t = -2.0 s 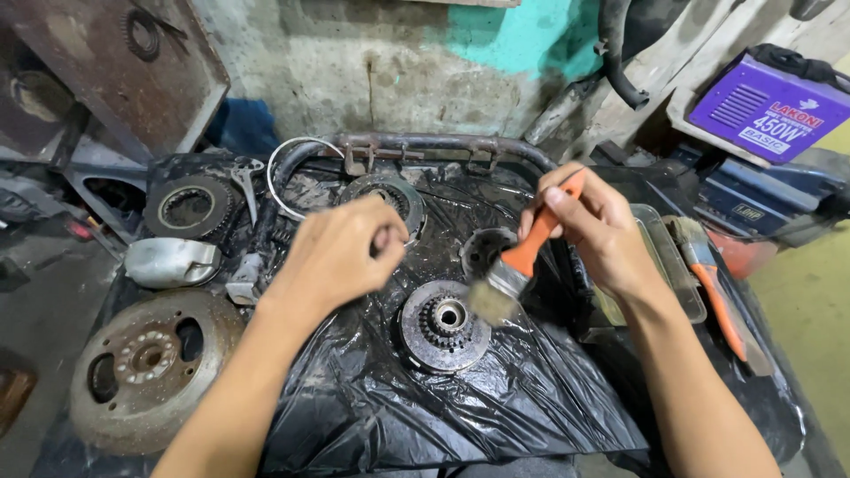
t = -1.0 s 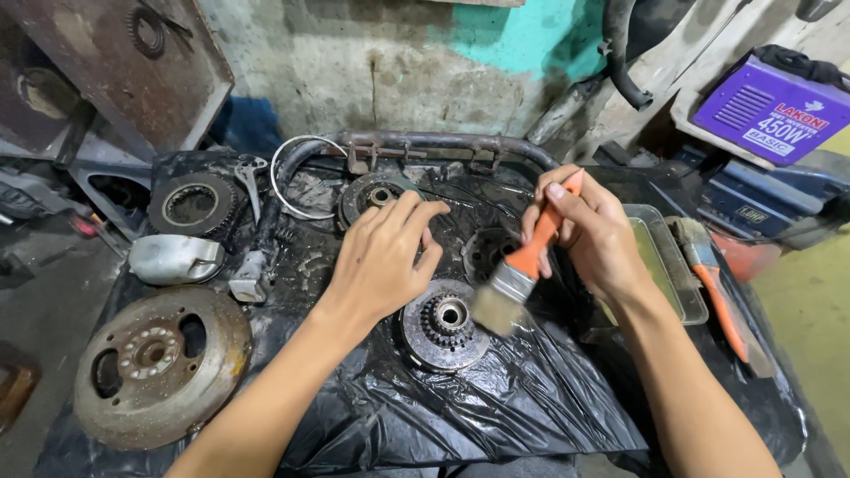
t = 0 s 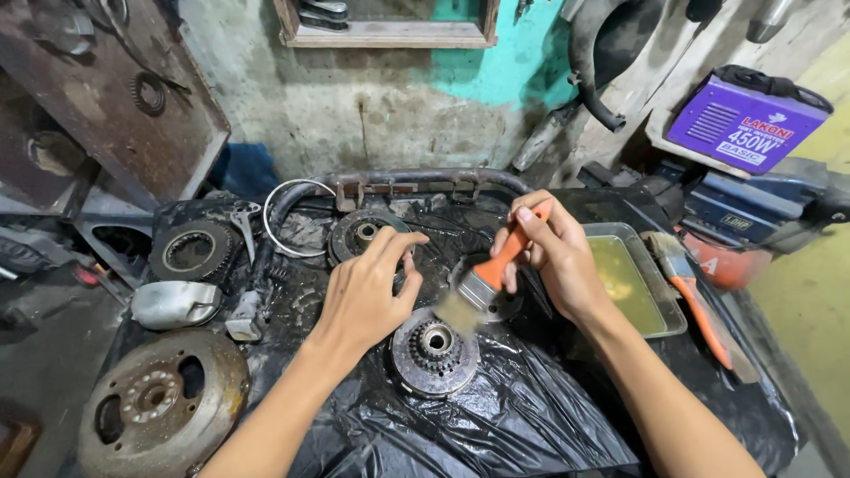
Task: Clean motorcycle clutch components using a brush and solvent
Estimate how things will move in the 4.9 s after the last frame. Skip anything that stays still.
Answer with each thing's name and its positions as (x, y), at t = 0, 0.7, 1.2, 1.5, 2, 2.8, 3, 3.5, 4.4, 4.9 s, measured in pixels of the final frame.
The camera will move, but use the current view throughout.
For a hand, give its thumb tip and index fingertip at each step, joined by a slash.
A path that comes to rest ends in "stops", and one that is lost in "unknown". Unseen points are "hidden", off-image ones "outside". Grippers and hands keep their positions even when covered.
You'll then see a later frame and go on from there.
left hand: (408, 266)/(424, 245) (406, 267)/(422, 241) (400, 271)/(420, 240) (398, 274)/(420, 241) (404, 277)/(426, 244) (427, 410)/(441, 305) (430, 409)/(441, 306) (424, 405)/(444, 306) (407, 319)/(416, 316) (408, 322)/(412, 318)

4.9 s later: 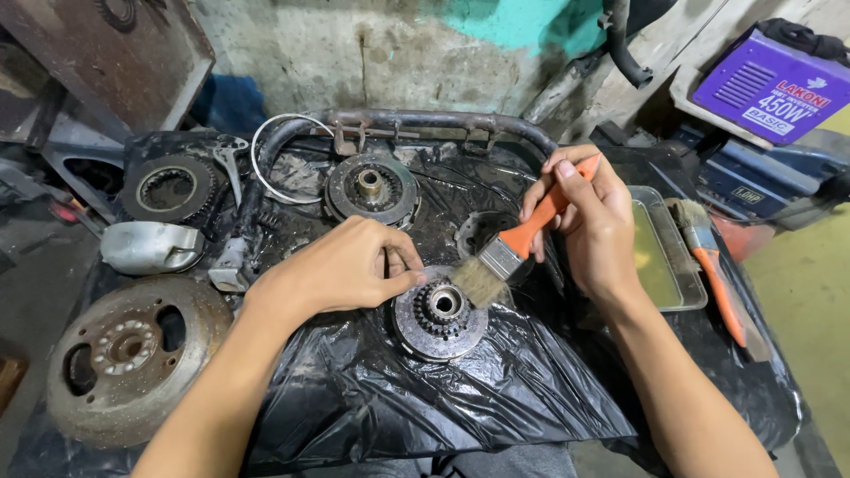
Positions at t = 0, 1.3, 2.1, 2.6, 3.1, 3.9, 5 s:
left hand: (413, 280)/(417, 275) (414, 256)/(428, 247) (416, 255)/(425, 244) (431, 347)/(437, 266) (439, 352)/(439, 272) (421, 223)/(412, 271) (413, 216)/(422, 264)

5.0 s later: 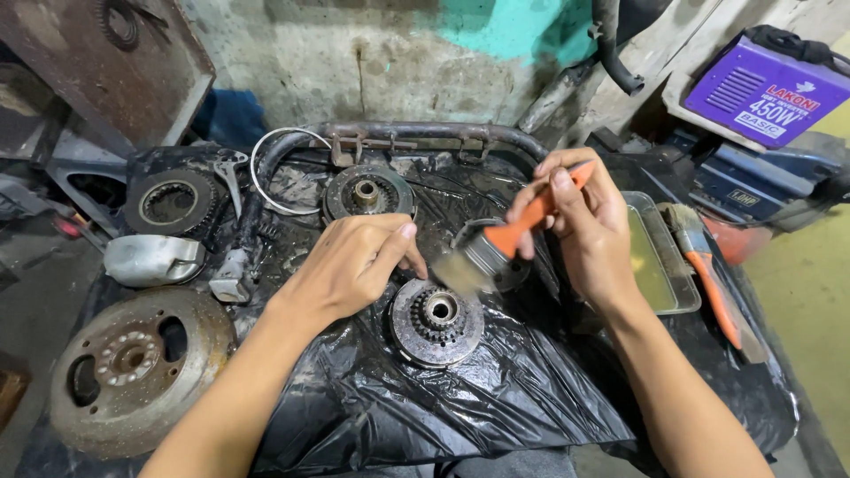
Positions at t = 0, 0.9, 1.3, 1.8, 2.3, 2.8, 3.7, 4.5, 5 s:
orange-handled paintbrush: (511, 234) (659, 185) (650, 189) (615, 194) (521, 251) (503, 235) (491, 249) (511, 244) (507, 250)
left hand: (409, 225)/(418, 271) (416, 231)/(420, 279) (418, 235)/(421, 278) (403, 227)/(419, 250) (415, 229)/(400, 276) (389, 215)/(411, 237) (363, 207)/(403, 219) (412, 221)/(414, 238) (405, 216)/(417, 225)
right hand: (562, 174)/(545, 168) (691, 128)/(692, 133) (674, 134)/(678, 139) (671, 124)/(662, 130) (542, 175)/(527, 178) (546, 172)/(533, 173) (549, 219)/(538, 204) (576, 204)/(563, 175) (564, 210)/(556, 183)

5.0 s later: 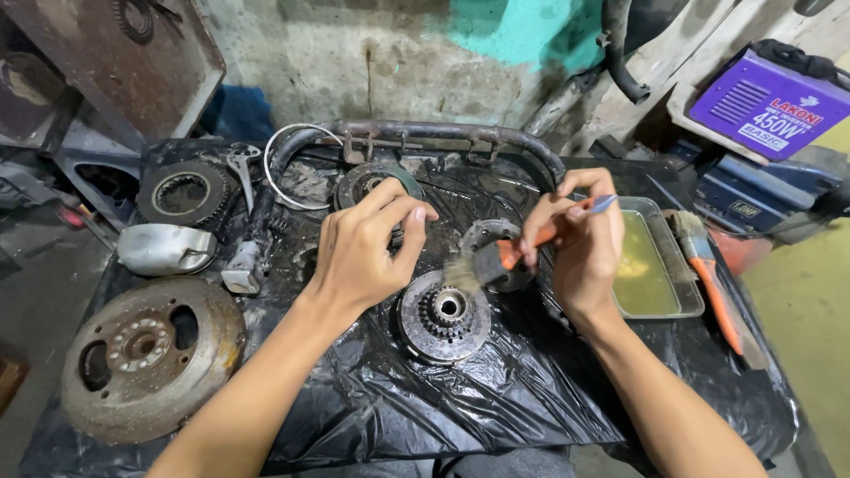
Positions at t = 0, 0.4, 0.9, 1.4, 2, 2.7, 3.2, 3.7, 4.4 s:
orange-handled paintbrush: (518, 248) (530, 255) (534, 259) (540, 270) (582, 221) (612, 248) (597, 220) (574, 216) (523, 188)
perforated metal hub plate with shaft: (495, 251) (495, 251) (495, 251) (495, 251) (495, 251) (494, 254) (485, 229) (468, 224) (467, 223)
left hand: (421, 212)/(430, 222) (421, 213)/(432, 222) (421, 213)/(430, 224) (430, 224)/(446, 235) (432, 219)/(445, 228) (397, 196)/(421, 195) (396, 195)/(417, 192) (393, 195)/(416, 194) (408, 204)/(424, 203)
right hand: (576, 210)/(568, 185) (590, 201)/(584, 184) (587, 202)/(578, 181) (584, 206)/(571, 185) (636, 173)/(625, 162) (514, 264)/(523, 253) (515, 236)/(513, 228) (490, 226)/(491, 216) (521, 207)/(490, 179)

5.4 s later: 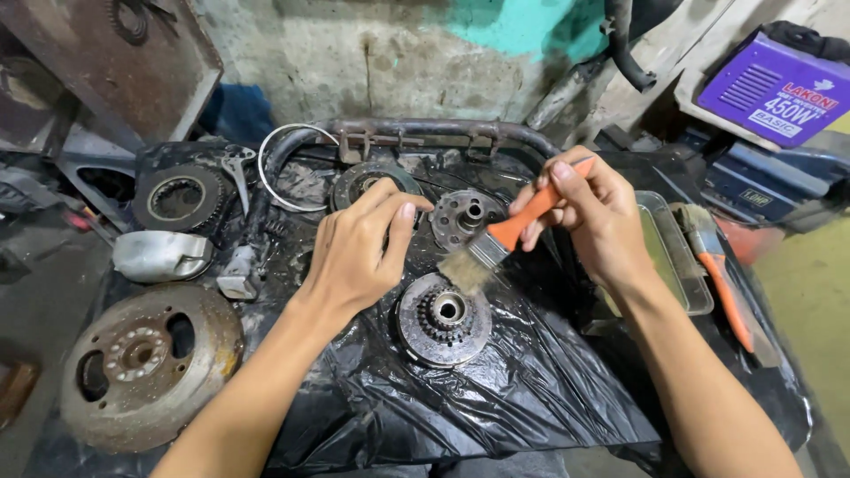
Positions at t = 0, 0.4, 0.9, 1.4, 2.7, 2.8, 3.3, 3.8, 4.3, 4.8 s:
orange-handled paintbrush: (511, 230) (518, 236) (523, 231) (523, 241) (473, 251) (473, 261) (434, 305) (447, 313) (445, 319) (483, 297)
left hand: (406, 207)/(429, 206) (409, 208)/(434, 213) (409, 209)/(432, 213) (411, 211)/(434, 214) (365, 189)/(401, 179) (364, 188)/(402, 181) (372, 189)/(399, 181) (370, 190)/(398, 180) (377, 192)/(403, 184) (377, 193)/(402, 185)
right hand: (559, 166)/(544, 182) (553, 170)/(541, 182) (541, 187)/(537, 167) (539, 193)/(536, 174) (512, 226)/(509, 195) (506, 239)/(501, 204) (474, 318)/(468, 309) (451, 294)/(442, 293) (461, 312)/(451, 311) (501, 281)/(488, 293)

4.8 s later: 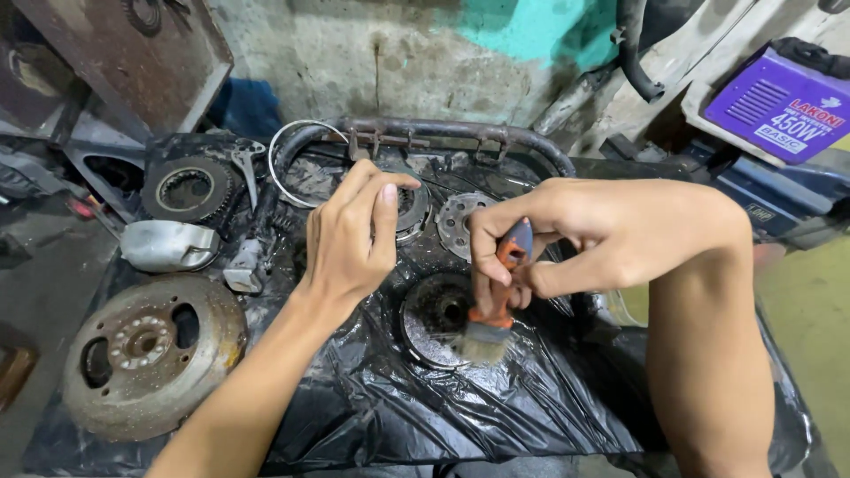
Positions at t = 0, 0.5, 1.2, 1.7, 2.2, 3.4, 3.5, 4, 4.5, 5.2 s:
orange-handled paintbrush: (495, 299) (518, 246) (521, 251) (482, 234) (471, 247) (523, 248) (525, 252) (513, 233) (504, 214) (509, 235)
left hand: (390, 191)/(414, 185) (388, 189)/(412, 186) (391, 191)/(415, 186) (390, 190)/(416, 186) (402, 197)/(425, 200) stops
right hand: (514, 283)/(501, 294) (533, 221)/(529, 231) (532, 213)/(537, 227) (521, 206)/(485, 224) (513, 230)/(495, 262) (539, 232)/(520, 252) (542, 228)/(518, 251) (529, 205)/(510, 222) (521, 194)/(499, 212) (531, 209)/(504, 223)

